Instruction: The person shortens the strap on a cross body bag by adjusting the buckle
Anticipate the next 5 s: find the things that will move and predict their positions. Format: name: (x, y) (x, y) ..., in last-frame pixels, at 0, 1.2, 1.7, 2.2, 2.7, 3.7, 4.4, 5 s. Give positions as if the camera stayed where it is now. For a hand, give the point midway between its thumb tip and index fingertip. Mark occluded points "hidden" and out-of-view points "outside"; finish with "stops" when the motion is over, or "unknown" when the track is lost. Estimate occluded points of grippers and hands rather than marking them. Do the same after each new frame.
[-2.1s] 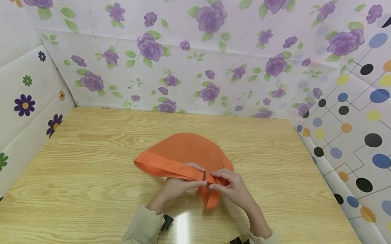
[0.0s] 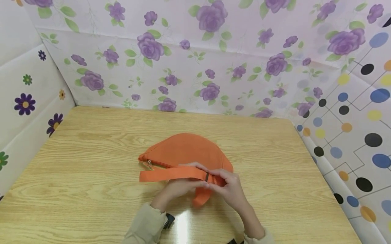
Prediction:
left hand: (207, 177) (202, 184) (199, 185) (187, 186) (186, 186) (178, 183) (173, 181) (168, 180)

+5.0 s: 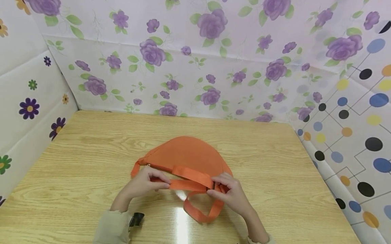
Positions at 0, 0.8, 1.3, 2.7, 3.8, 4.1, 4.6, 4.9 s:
left hand: (168, 183) (158, 181) (151, 181) (170, 187) (196, 190) (201, 188) stops

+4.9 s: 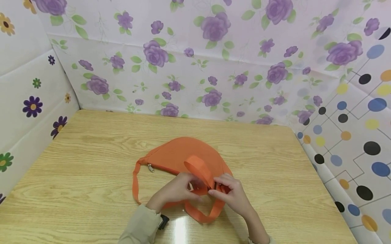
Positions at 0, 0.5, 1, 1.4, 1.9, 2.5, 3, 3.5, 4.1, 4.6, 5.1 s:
left hand: (203, 191) (199, 191) (195, 191) (192, 191) (189, 191) (184, 191) (180, 191) (177, 191) (172, 190) (167, 188) (164, 188)

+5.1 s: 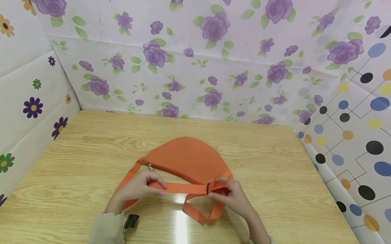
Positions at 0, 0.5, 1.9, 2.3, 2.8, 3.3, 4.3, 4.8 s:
left hand: (164, 189) (158, 188) (141, 185) (142, 185) (146, 186) (158, 183) (189, 191) (195, 193)

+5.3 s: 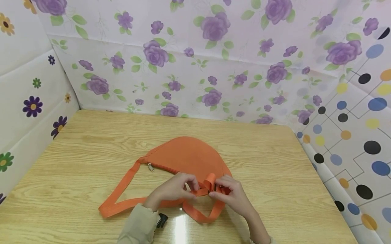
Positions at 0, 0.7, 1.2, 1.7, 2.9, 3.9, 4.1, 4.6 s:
left hand: (195, 192) (196, 194) (192, 192) (187, 191) (175, 189) (171, 187) (170, 188) (166, 188)

